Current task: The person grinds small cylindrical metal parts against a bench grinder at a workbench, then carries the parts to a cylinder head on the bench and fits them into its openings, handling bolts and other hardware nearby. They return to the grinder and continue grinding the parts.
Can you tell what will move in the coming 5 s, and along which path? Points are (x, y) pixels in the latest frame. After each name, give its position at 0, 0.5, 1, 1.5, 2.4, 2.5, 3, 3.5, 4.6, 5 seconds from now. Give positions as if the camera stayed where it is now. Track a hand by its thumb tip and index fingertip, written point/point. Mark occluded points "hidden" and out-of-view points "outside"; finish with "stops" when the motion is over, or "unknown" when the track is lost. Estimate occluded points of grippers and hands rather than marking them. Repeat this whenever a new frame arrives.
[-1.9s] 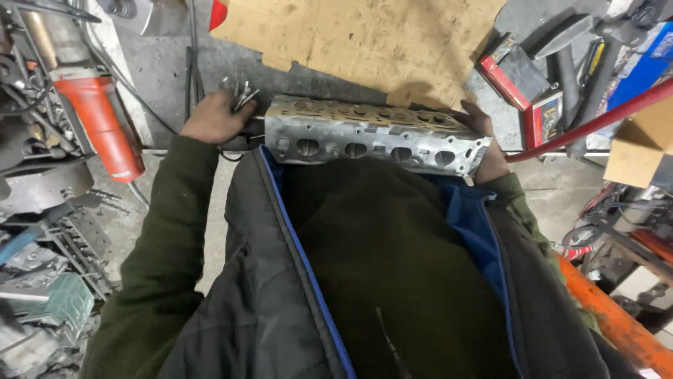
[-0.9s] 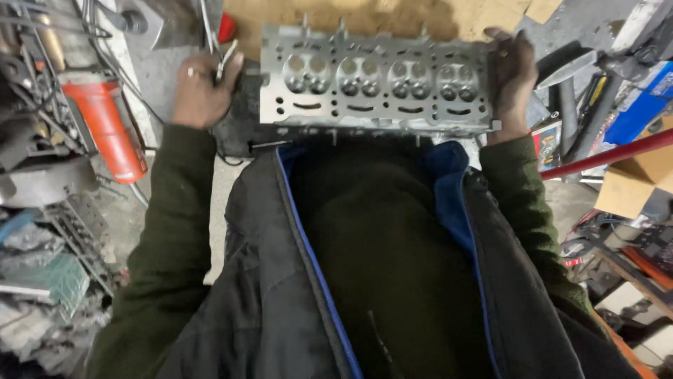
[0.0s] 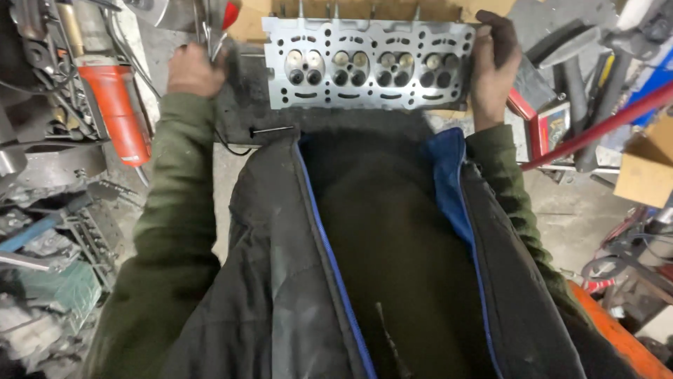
aluminium cylinder head: (368, 65) (356, 76) (361, 72) (364, 67) stops
bunch of steel engine valves: (208, 37) (249, 85) (258, 90) (242, 94) stops
bunch of dark engine valves: hidden hidden hidden hidden (376, 154) (380, 150) (403, 152) (425, 154) (423, 134) (435, 146)
left hand: (226, 51)/(212, 65) (257, 109)/(238, 104) (263, 104)/(253, 86) (306, 68)/(310, 35) (316, 89)/(306, 71) (312, 75)/(300, 67) (420, 183)/(411, 174) (349, 73)/(351, 46) (430, 195)/(426, 170) (392, 72)/(396, 47)
right hand: (482, 34)/(478, 20) (438, 85)/(443, 66) (429, 73)/(434, 61) (425, 88)/(454, 90) (382, 120)/(357, 146) (401, 107)/(360, 148) (420, 136)/(397, 133) (418, 134)/(392, 143) (407, 188)/(424, 146) (439, 144)/(425, 145)

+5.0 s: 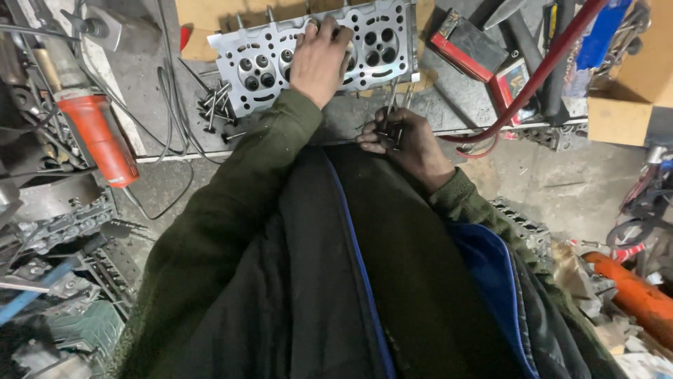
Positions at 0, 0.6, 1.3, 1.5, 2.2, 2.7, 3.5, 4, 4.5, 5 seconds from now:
bunch of dark engine valves: (391, 118) (397, 125) (440, 95) (460, 80) (439, 86) (431, 92) stops
steel engine valve: (233, 136) (233, 136) (233, 136) (233, 136) (233, 136) (233, 136) (263, 138) (284, 140) (308, 98) (283, 102)
steel engine valve: hidden hidden hidden hidden hidden hidden hidden (198, 127) (227, 108) (231, 114)
left hand: (342, 58)/(339, 34) (394, 99)/(398, 78) (426, 146)/(431, 125) (375, 149)/(372, 138) (318, 153)/(314, 143) (261, 139)/(257, 133) (212, 127)/(195, 112) (205, 132)/(190, 121) (233, 105)/(228, 96) (244, 121)/(232, 100)
right hand: (393, 114)/(380, 117) (391, 110)/(375, 111) (438, 102)/(427, 103) (447, 84)/(454, 91) (426, 93)/(440, 80) (307, 150)/(307, 136) (244, 140)/(232, 126) (283, 143)/(281, 130) (305, 102)/(303, 93) (275, 110)/(272, 100)

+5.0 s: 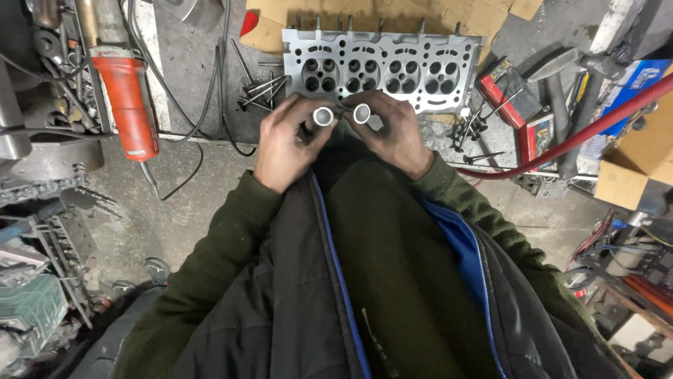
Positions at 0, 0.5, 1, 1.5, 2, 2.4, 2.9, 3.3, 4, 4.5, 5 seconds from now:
steel engine valve: (362, 113) (366, 125) hidden hidden hidden (400, 179) (426, 106) (427, 121) (435, 99) (424, 100) (420, 94)
steel engine valve: (323, 116) (333, 124) (352, 143) (364, 174) (384, 193) hidden hidden hidden (397, 113) (383, 108) (385, 123)
left hand: (331, 125)/(330, 103) (337, 133)/(341, 105) (346, 152)/(357, 125) (362, 174)/(365, 159) (380, 196)/(384, 184) (391, 199)/(393, 190) (386, 174)/(367, 177) (401, 139)/(391, 138) (396, 138)/(392, 122) (383, 119)/(377, 114) (378, 127)/(382, 117)
right hand: (350, 118)/(351, 108) (354, 132)/(352, 116) (368, 146)/(364, 127) (366, 172)/(363, 153) (381, 194)/(387, 179) (397, 183)/(404, 176) (429, 105)/(432, 102) (416, 127)/(418, 122) (434, 97)/(434, 90) (420, 98)/(419, 90) (415, 92)/(420, 91)

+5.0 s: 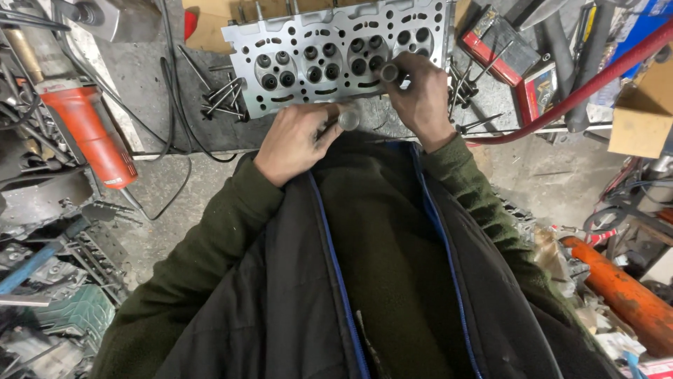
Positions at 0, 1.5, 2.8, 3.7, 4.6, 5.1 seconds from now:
steel engine valve: (389, 73) (377, 65) stops
steel engine valve: (348, 119) (349, 127) (367, 82) (343, 70) (330, 73) (330, 73)
left hand: (341, 125)/(344, 112) (335, 131)/(341, 114) (302, 142)/(302, 142) (233, 144)/(242, 119) (257, 157)/(255, 145) (268, 160)/(265, 147)
right hand: (383, 72)/(389, 70) (350, 130)/(343, 119) (357, 92)/(360, 90) (325, 82)/(337, 60) (297, 158)/(281, 142) (301, 150)/(297, 143)

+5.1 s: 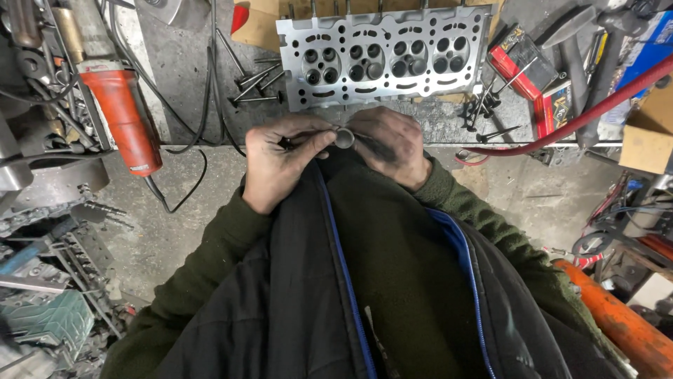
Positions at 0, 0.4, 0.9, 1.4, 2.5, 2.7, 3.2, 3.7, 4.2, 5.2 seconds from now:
steel engine valve: (344, 138) (348, 134) (366, 132) (392, 126) (416, 131) (423, 137) (421, 133) (494, 49) (481, 59) (460, 62)
steel engine valve: (256, 99) (256, 99) (256, 99) (256, 97) (356, 130) (396, 147) (367, 164) (363, 134) (365, 115) (389, 133)
left hand: (329, 139)/(327, 127) (333, 134)/(333, 122) (348, 144)/(347, 132) (257, 110)/(244, 93) (327, 126)/(330, 138) (370, 135)/(373, 138) (369, 153)/(373, 158) (355, 125)/(357, 144) (364, 133)/(361, 145) (382, 147)/(382, 137)
right hand: (350, 138)/(351, 128) (351, 134)/(350, 124) (366, 130)/(373, 128) (388, 124)/(399, 127) (410, 130)/(412, 117) (419, 134)/(418, 117) (413, 134)/(421, 128) (485, 54)/(484, 52) (474, 65)/(475, 58) (385, 143)/(387, 115)

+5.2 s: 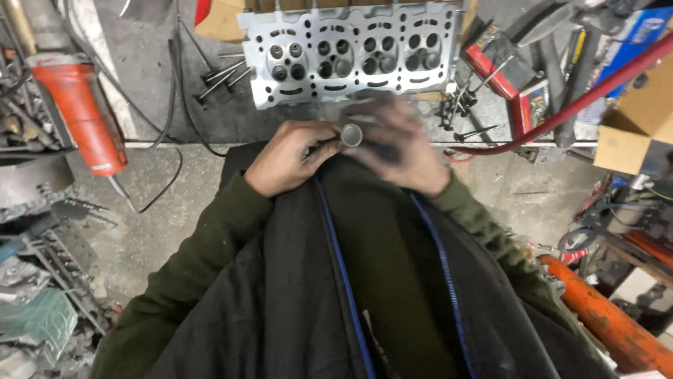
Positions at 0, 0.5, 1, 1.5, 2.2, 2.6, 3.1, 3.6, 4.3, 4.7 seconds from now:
steel engine valve: (351, 135) (339, 142) (346, 156) (348, 138) (332, 81) (322, 73) (320, 67) (314, 68) (303, 70) (303, 70)
steel engine valve: hidden hidden hidden hidden hidden (216, 89) (220, 90) (219, 108) (305, 127) (294, 122)
left hand: (344, 148)/(344, 138) (323, 145)/(325, 130) (339, 153)/(341, 139) (325, 161)/(329, 150) (214, 119)/(211, 87) (211, 102)/(208, 82) (215, 102)/(209, 88) (224, 103)/(215, 88) (293, 143)/(284, 103) (288, 146)/(274, 102)
right hand: (350, 144)/(351, 116) (354, 148)/(335, 126) (354, 151)/(350, 136) (344, 132)/(347, 130) (336, 79)/(338, 68) (324, 85)/(330, 51) (331, 81)/(332, 64) (318, 87)/(319, 63) (311, 140)/(305, 133) (306, 129)/(320, 127)

